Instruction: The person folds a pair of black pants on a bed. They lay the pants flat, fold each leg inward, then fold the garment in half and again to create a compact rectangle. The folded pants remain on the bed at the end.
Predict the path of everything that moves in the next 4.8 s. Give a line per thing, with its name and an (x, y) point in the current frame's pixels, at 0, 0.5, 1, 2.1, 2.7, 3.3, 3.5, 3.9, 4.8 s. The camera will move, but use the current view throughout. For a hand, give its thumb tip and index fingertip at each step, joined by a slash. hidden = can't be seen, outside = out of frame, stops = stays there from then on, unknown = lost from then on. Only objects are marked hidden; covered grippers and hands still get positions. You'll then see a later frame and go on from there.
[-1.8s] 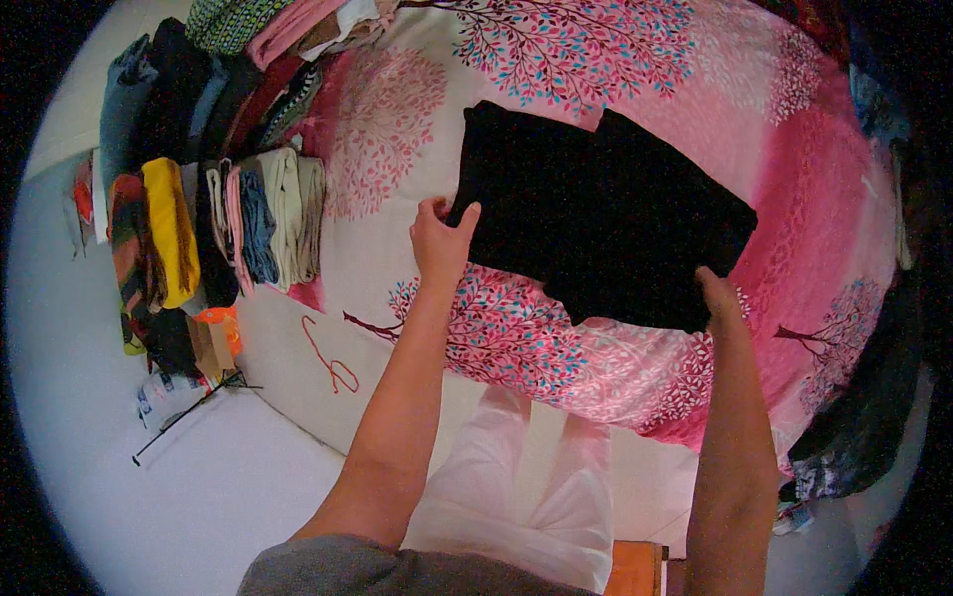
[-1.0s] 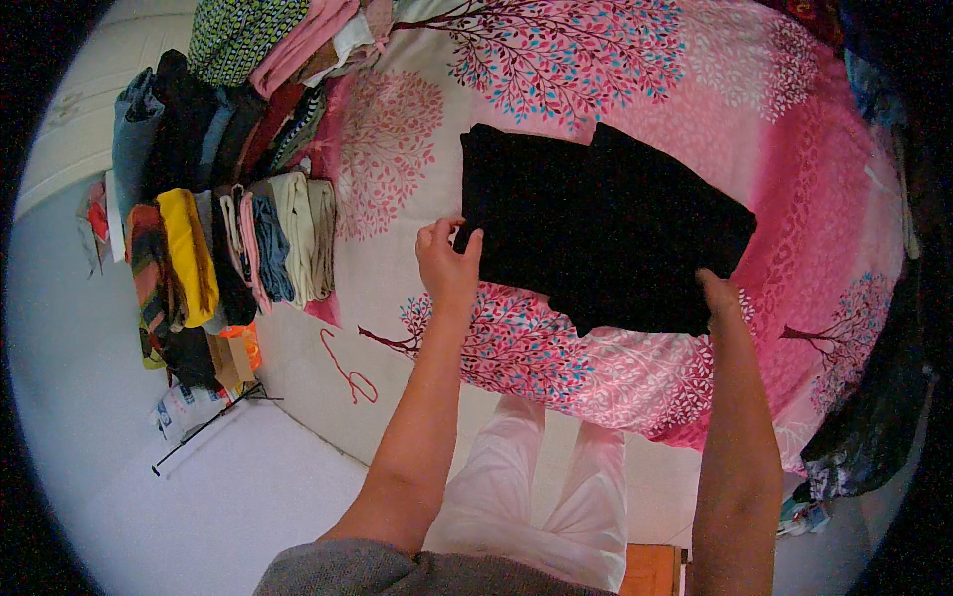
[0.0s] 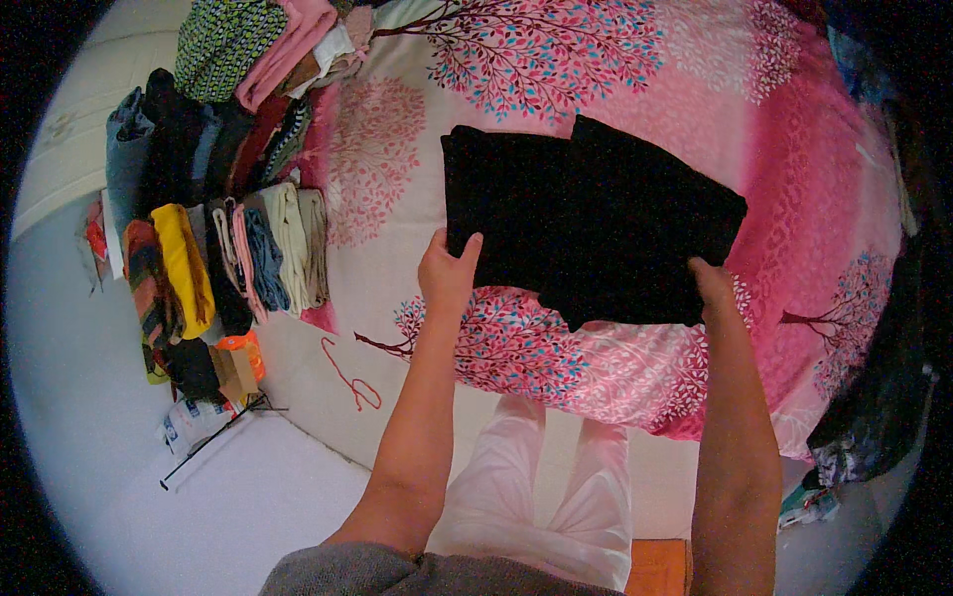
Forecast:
black pants: (593, 222) (592, 217) (595, 219) (597, 220) (538, 203) (527, 187) (531, 198) (535, 192) (534, 182)
left hand: (475, 235)/(451, 226) (663, 297)/(668, 239) (665, 292)/(670, 237) (656, 246)/(662, 202) (517, 251)/(541, 231) (538, 209)/(537, 179) (531, 211)/(525, 186) (525, 210)/(513, 185) (528, 224)/(518, 194)
right hand: (687, 257)/(691, 267) (687, 255)/(690, 265) (690, 260)/(695, 272) (693, 286)/(724, 268) (547, 224)/(555, 214) (538, 236)/(541, 223) (578, 219)/(595, 191) (550, 214)/(603, 179) (557, 213)/(602, 177)

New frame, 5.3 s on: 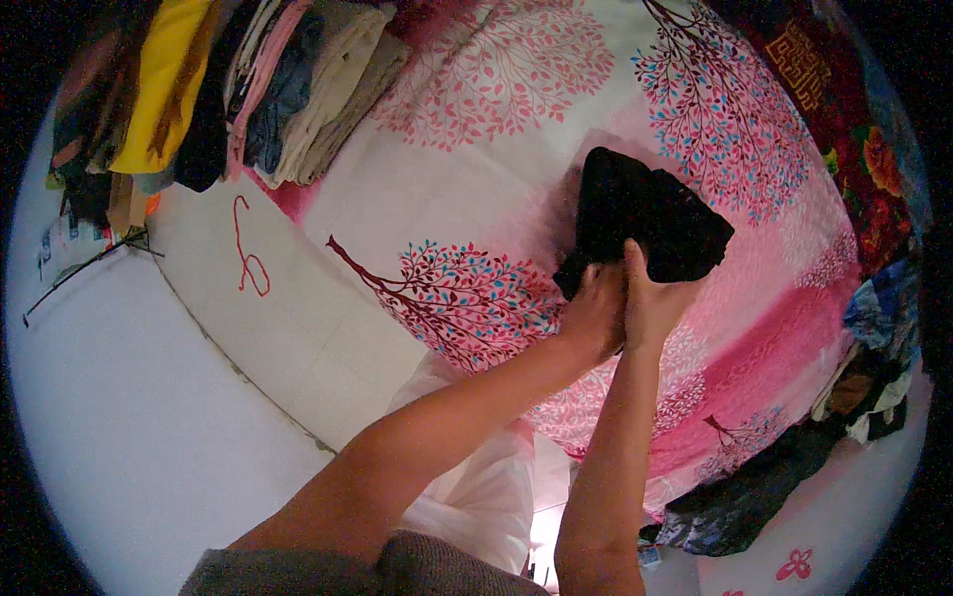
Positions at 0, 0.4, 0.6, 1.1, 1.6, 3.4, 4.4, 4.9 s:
black pants: (637, 226) (644, 234) (641, 239) (642, 308) (649, 525) (640, 353) (641, 337) (643, 342)
left hand: (632, 309)/(634, 270) (628, 326)/(635, 303) (621, 320)/(634, 309) (622, 365)/(631, 336) (594, 578)/(637, 557) (581, 391)/(609, 362) (666, 349)/(679, 311) (659, 342)/(665, 312)
right hand: (632, 242)/(703, 234) (643, 239)/(690, 247) (648, 246)/(687, 260) (661, 310)/(680, 284) (655, 508)/(696, 465) (643, 414)/(658, 384) (681, 329)/(689, 324) (685, 339)/(697, 324)

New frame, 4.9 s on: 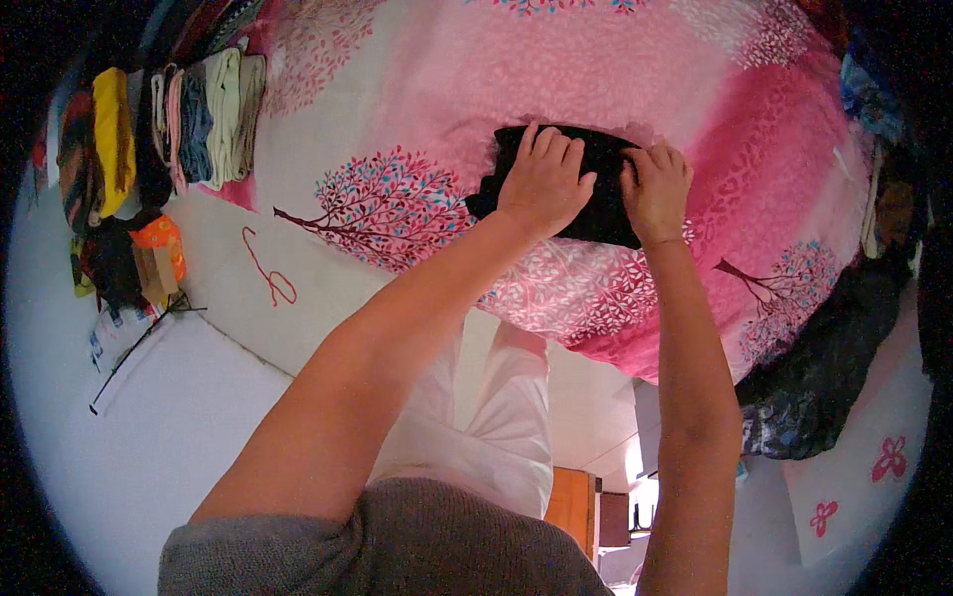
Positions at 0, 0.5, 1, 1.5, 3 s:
black pants: (573, 185) (572, 191) (573, 209) (576, 217) outside
left hand: (589, 178)/(578, 142) (589, 204)/(578, 170) (581, 240)/(593, 210) (564, 281)/(585, 254) outside
right hand: (628, 167)/(633, 145) (638, 207)/(642, 196) (633, 255)/(641, 250) (593, 234)/(590, 232) outside/(613, 560)

